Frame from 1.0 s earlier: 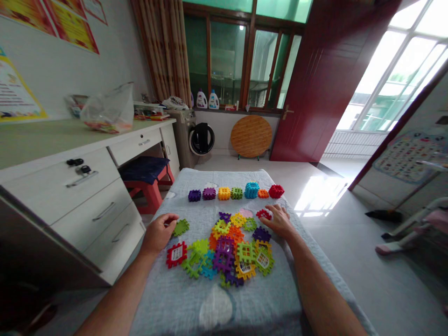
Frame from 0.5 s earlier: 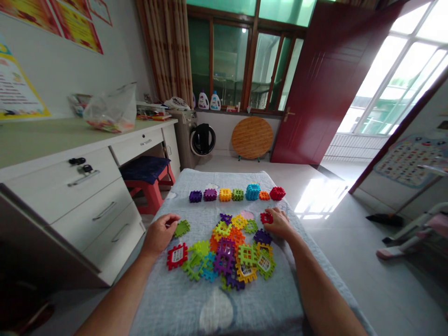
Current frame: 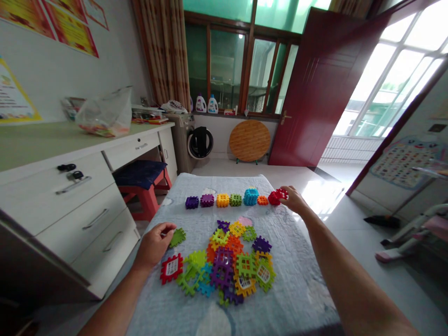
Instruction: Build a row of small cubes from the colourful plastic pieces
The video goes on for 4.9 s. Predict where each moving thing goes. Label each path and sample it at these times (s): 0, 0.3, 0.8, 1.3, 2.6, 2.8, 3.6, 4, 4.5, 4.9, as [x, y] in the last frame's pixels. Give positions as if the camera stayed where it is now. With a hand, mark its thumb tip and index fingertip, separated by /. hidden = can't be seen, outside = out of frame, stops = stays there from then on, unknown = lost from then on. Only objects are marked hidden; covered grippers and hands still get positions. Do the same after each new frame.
green square piece: [177, 237] [177, 237] [177, 237] [176, 236] [174, 240] [172, 240] [173, 234] [175, 236] [199, 227] [198, 229]
left hand: [173, 231]/[175, 228] [173, 230]/[175, 228] [174, 230]/[176, 228] [178, 235]/[180, 229] [179, 246]/[184, 232] [182, 296]/[200, 259] [176, 238]/[171, 227] [176, 246]/[175, 230] [198, 234]/[200, 220] [194, 225]/[192, 209]
right hand: [282, 200]/[279, 190] [281, 197]/[277, 189] [283, 197]/[278, 187] [258, 231]/[254, 223] [260, 228]/[257, 224] [261, 228]/[257, 224] [261, 228]/[257, 224] [261, 228]/[257, 224] [261, 229]/[257, 224] [251, 219]/[247, 217]

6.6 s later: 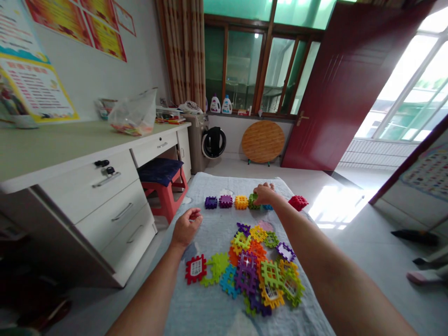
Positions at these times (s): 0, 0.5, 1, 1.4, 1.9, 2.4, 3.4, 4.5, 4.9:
yellow square piece: [258, 233] [258, 233] [258, 233] [258, 230] [275, 220] [274, 224] [246, 199] [242, 199] [242, 199]
purple triangle piece: [244, 228] [244, 228] [244, 228] [244, 228] [244, 228] [244, 228] [244, 228] [238, 228] [224, 237]
right hand: [255, 203]/[255, 197] [260, 198]/[259, 186] [272, 238]/[270, 230] [263, 239]/[261, 227] [285, 228]/[276, 215] [274, 227]/[277, 220] [249, 207]/[246, 194] [241, 235]/[236, 223] [242, 241]/[240, 230]

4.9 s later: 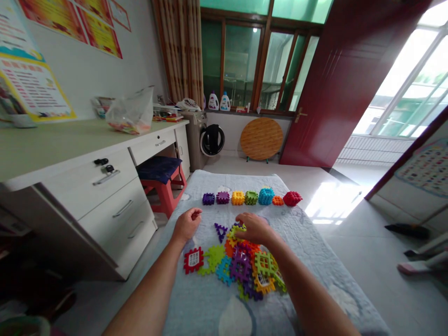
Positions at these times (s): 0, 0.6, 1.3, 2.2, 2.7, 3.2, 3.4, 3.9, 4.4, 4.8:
lime square piece: [237, 231] [255, 221] [248, 223] [260, 223] [263, 219] stops
green square piece: [265, 233] [265, 233] [265, 233] [265, 233] [265, 233] [265, 232] [264, 233] [262, 236] [261, 233] [260, 214]
right hand: [237, 234]/[236, 224] [258, 226]/[255, 215] [246, 225]/[244, 222] [263, 223]/[261, 213] [266, 227]/[264, 217] [266, 230]/[265, 226] [264, 224]/[264, 222] [261, 230]/[262, 227] [265, 244]/[258, 231] [262, 221]/[256, 209]

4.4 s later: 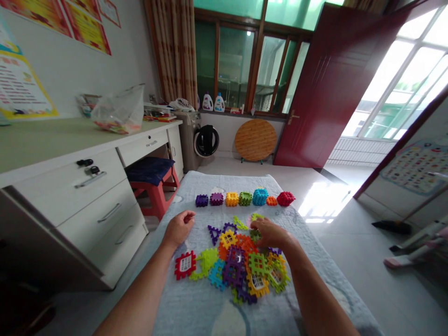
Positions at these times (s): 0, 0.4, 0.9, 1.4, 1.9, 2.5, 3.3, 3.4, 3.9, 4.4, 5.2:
lime square piece: [256, 218] [256, 218] [256, 218] [256, 218] [257, 219] [257, 221] [256, 221] [255, 221] [239, 221] [201, 226] [199, 222]
green square piece: [255, 234] [254, 215] [244, 194] [245, 195] [245, 195] [245, 195] [245, 195] [245, 195] [245, 195] [245, 195] hidden
green grid square piece: [258, 263] [258, 263] [258, 263] [258, 263] [258, 263] [258, 263] [255, 219] [255, 219] [240, 212] [207, 217] [245, 193]
left hand: [193, 220]/[195, 216] [194, 219]/[195, 216] [193, 219]/[195, 216] [194, 219]/[195, 216] [194, 220]/[195, 216] [194, 220]/[195, 216] [194, 220]/[195, 216] [194, 220]/[195, 216] [191, 215]/[193, 212] [190, 216]/[194, 211] [204, 230]/[203, 215]
right hand: [259, 246]/[252, 232] [256, 222]/[250, 211] [249, 199]/[244, 192] [249, 202]/[241, 191] [257, 218]/[256, 210] [262, 244]/[258, 230] [258, 228]/[254, 215] [257, 229]/[253, 217] [242, 220]/[237, 203] [208, 226]/[204, 211] [250, 198]/[246, 191]

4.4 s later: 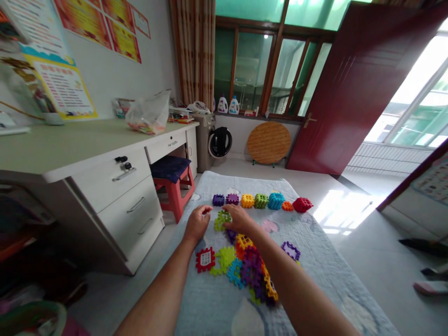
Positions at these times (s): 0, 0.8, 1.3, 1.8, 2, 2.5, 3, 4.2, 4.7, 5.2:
lime square piece: [220, 224] [218, 220] [213, 214] [213, 214] [205, 206] [206, 200] stops
green grid square piece: [225, 217] [261, 196] stops
purple square piece: [252, 267] [252, 267] [252, 267] [252, 267] [252, 267] [252, 267] [252, 267] [252, 267] [255, 263] [248, 245]
left hand: [209, 213]/[212, 210] [221, 228]/[221, 214] [216, 219]/[215, 210] [213, 219]/[212, 209] [204, 211]/[207, 202] [203, 205]/[207, 195] [201, 204]/[205, 190] [256, 245]/[260, 237] [260, 277]/[263, 251] [247, 245]/[253, 234]
right hand: [225, 225]/[222, 210] [266, 201]/[262, 194] [278, 203]/[275, 197] [295, 224]/[292, 222] stops

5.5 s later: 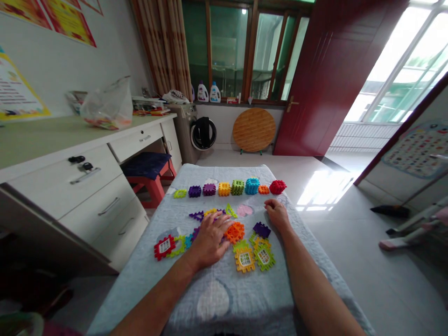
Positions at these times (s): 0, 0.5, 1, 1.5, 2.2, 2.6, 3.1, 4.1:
orange square piece: [235, 231] [238, 228] [246, 216] [251, 215] stops
left hand: [226, 242]/[234, 224] [235, 237]/[241, 224] [226, 219]/[228, 207] [192, 214]/[190, 209] [184, 210]/[184, 209] stops
right hand: [268, 207]/[264, 205] [268, 207]/[264, 205] [248, 222]/[246, 210] [245, 225]/[244, 212] [254, 209]/[256, 209] [250, 218]/[250, 207] stops

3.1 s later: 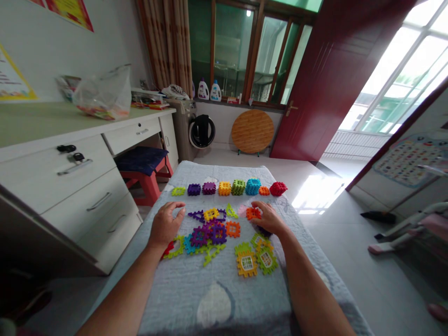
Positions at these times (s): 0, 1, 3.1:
orange square piece: [253, 214] [254, 214] [263, 189]
right hand: [253, 220]/[251, 206] [252, 221]/[251, 204] [265, 194]/[259, 185]

